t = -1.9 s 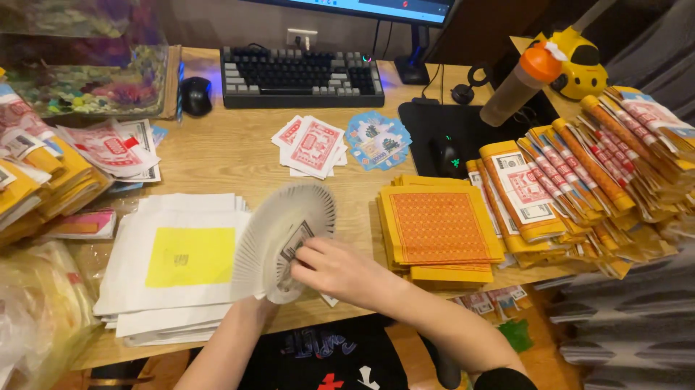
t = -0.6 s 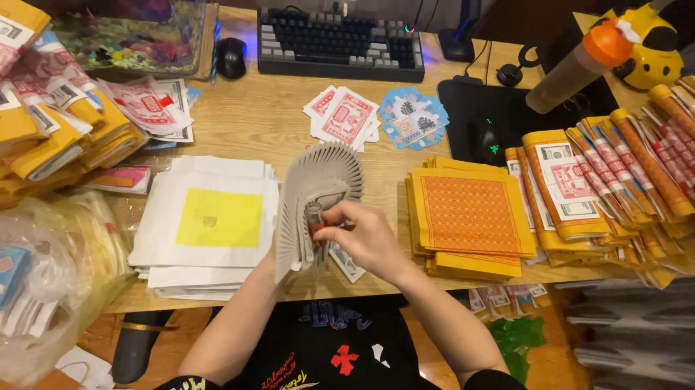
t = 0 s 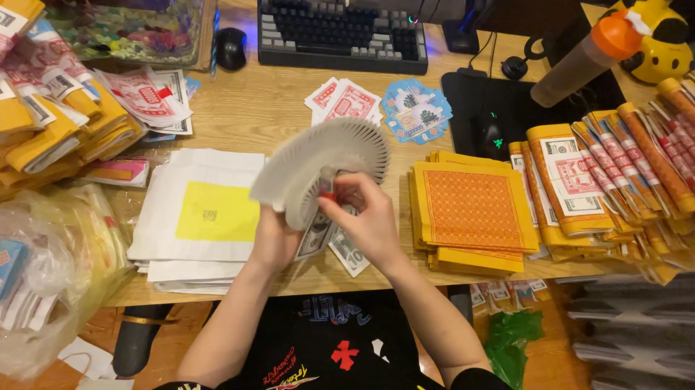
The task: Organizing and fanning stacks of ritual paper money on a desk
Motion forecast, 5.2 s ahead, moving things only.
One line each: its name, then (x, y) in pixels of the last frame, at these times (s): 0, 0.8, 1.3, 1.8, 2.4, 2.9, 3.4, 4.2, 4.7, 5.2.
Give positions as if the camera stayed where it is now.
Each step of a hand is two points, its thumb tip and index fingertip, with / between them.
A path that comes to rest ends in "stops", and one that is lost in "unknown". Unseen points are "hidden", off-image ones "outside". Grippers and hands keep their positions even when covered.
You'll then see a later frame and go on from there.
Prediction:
large fan of imitation dollar bills: (320, 173) (281, 169) (328, 193) (330, 208) (310, 139) (329, 170) (343, 240) (341, 218) (325, 221) (325, 221)
red lighter: (326, 190) (371, 205) hidden hidden hidden hidden hidden hidden hidden hidden
left hand: (257, 191)/(315, 168) (283, 188)/(268, 179) (322, 216)/(308, 183) (319, 218)/(326, 141) (313, 178)/(283, 157) (245, 215)/(284, 165) (336, 232)/(317, 181) (345, 245)/(348, 243) stops
right hand: (318, 205)/(331, 182) (381, 200)/(383, 192) (375, 205)/(422, 140) (381, 232)/(410, 126) (339, 188)/(359, 151) (363, 197)/(371, 154) (371, 232)/(365, 218) (407, 184)/(390, 179) (393, 182)/(370, 173) (375, 177)/(365, 173)

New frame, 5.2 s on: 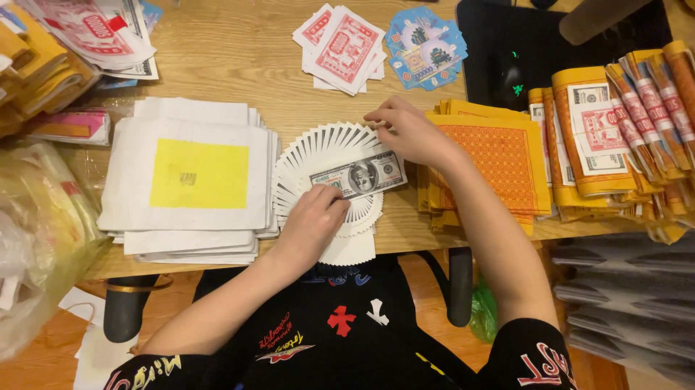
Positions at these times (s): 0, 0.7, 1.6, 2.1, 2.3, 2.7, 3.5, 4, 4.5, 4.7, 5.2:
small stack of imitation dollar bills: hidden hidden (366, 164) (324, 148) (244, 44) (238, 43) (209, 53) stops
left hand: (343, 208)/(347, 205) (344, 209)/(347, 207) (367, 180)/(395, 157) (333, 136)/(349, 118) (253, 44)/(254, 21) (239, 58)/(234, 35) (340, 213)/(344, 215) (342, 212)/(347, 213) (359, 186)/(337, 125) (370, 188)/(388, 169) (358, 187)/(386, 159)
right hand: (379, 131)/(367, 125) (391, 161)/(381, 121) (420, 146)/(407, 118) (401, 123)/(393, 75) (414, 126)/(409, 79) (418, 124)/(415, 89) (359, 130)/(325, 118) (340, 136)/(326, 129) (376, 154)/(347, 104) (378, 151)/(361, 100) (392, 119)/(362, 77)

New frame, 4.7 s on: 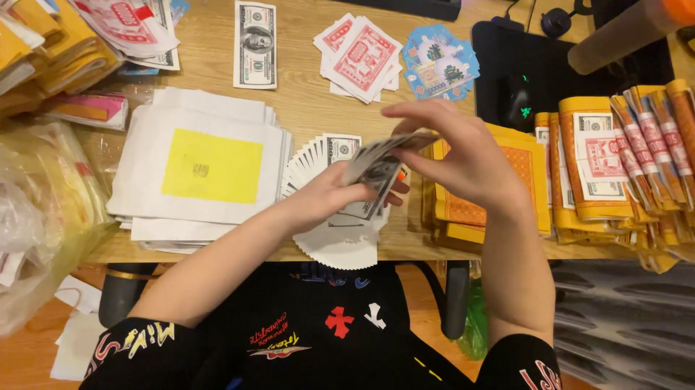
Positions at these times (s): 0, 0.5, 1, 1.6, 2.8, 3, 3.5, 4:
small stack of imitation dollar bills: (378, 168) (388, 160) (332, 91) (240, 30) (231, 24) stops
left hand: (383, 192)/(401, 176) (370, 191)/(398, 166) (297, 99)/(300, 92) (208, 35)/(198, 15) (349, 220)/(347, 222) stops
right hand: (394, 157)/(384, 106) (410, 127)/(387, 84) (385, 89)/(385, 93) (302, 46)/(302, 31) (347, 130)/(316, 127) (366, 128)/(338, 129) (356, 136)/(328, 143) (351, 158)/(344, 138)

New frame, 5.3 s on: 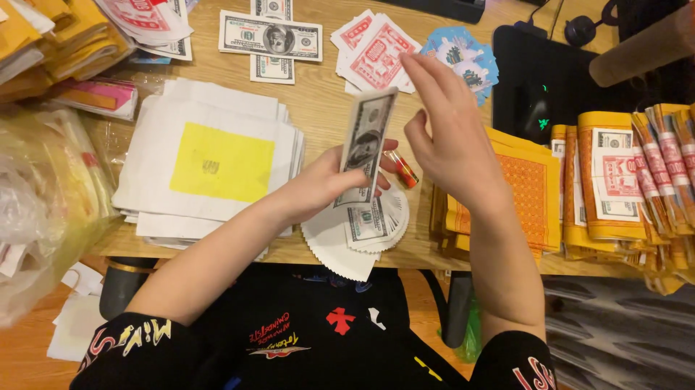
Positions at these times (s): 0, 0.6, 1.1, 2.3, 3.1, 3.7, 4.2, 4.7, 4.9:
small stack of imitation dollar bills: (365, 146) (293, 45) (272, 49) stops
small stack of imitation dollar bills: hidden hidden hidden hidden (372, 179) (369, 144) (363, 95) (275, 27) (272, 40)
left hand: (373, 177)/(393, 158) (253, 18)/(246, 21) outside (364, 233)/(377, 226) (371, 218)/(385, 207) (373, 185)/(397, 150) (331, 109)/(334, 110) (227, 46)/(231, 30) (233, 36)/(221, 9)
right hand: (414, 116)/(394, 77) (343, 81)/(346, 89) (360, 33)/(368, 27) (367, 143)/(342, 146) (379, 162)/(362, 134) (419, 138)/(398, 105) (414, 80)/(411, 77) (320, 7)/outside (347, 11)/outside

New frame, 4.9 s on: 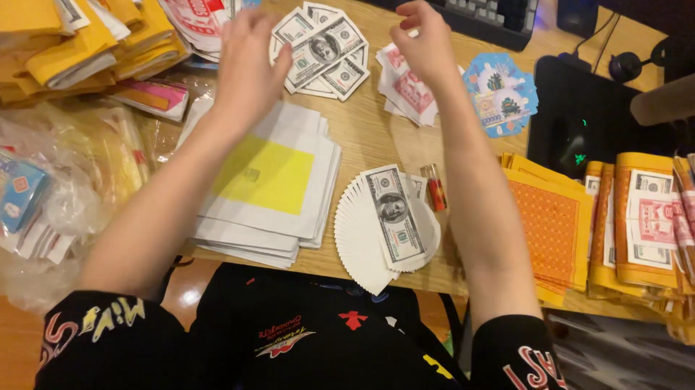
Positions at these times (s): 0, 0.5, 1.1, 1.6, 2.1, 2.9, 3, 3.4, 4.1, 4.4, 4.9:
red lighter: (434, 187) (438, 197) (452, 186) (468, 172) stops
small stack of imitation dollar bills: hidden hidden hidden hidden (421, 208) (453, 225) (461, 225) (442, 210) (348, 64) (326, 50) (337, 68)
left hand: (288, 46)/(279, 18) (411, 258)/(416, 244) (407, 262)/(411, 252) (406, 263)/(413, 253) (403, 265)/(412, 253) (429, 222)/(434, 195) (439, 233)/(450, 211) (430, 223)/(449, 196) (333, 46)/(336, 49) (316, 35)/(291, 25) (418, 249)/(426, 244)
right hand: (398, 28)/(397, 13) (432, 180)/(440, 162) (435, 158)/(412, 148) (411, 163)/(384, 161) (393, 178)/(391, 174) (441, 189)/(422, 148) (442, 185)/(432, 139) (464, 168)/(449, 132) (488, 117)/(491, 86) (485, 120)/(487, 89) (426, 161)/(412, 152)

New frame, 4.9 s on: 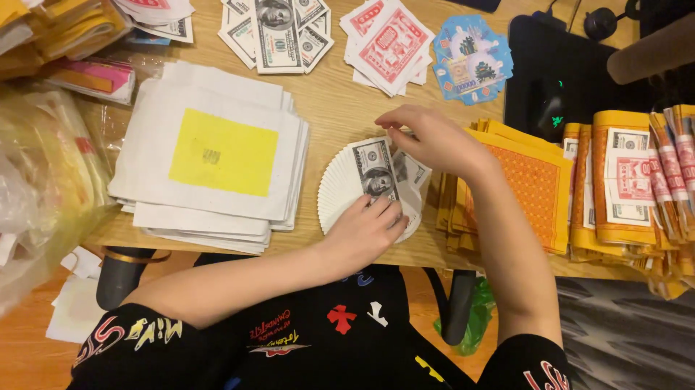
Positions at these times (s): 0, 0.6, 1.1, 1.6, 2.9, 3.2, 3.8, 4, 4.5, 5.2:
red lighter: (429, 138) (429, 138) (429, 138) (429, 138) (429, 138) (429, 138) (429, 138) (429, 138) (431, 123) (438, 125)
small stack of imitation dollar bills: hidden hidden hidden (383, 178) (392, 157) (381, 116) (287, 25) stops
left hand: (393, 226)/(401, 220) (391, 228)/(395, 225) (392, 230)/(395, 226) (391, 232)/(396, 227) (393, 194)/(413, 169) (341, 138)/(353, 126) (234, 5)/outside (382, 190)/(367, 193) (399, 243)/(396, 231) (388, 239)/(379, 235)
right hand: (392, 133)/(379, 125) (381, 144)/(350, 142) (375, 147)/(340, 144) (364, 163)/(361, 157) (425, 150)/(405, 100) (430, 107)/(434, 107) (355, 6)/outside (408, 30)/(401, 26) (431, 133)/(437, 118) (385, 144)/(357, 135)

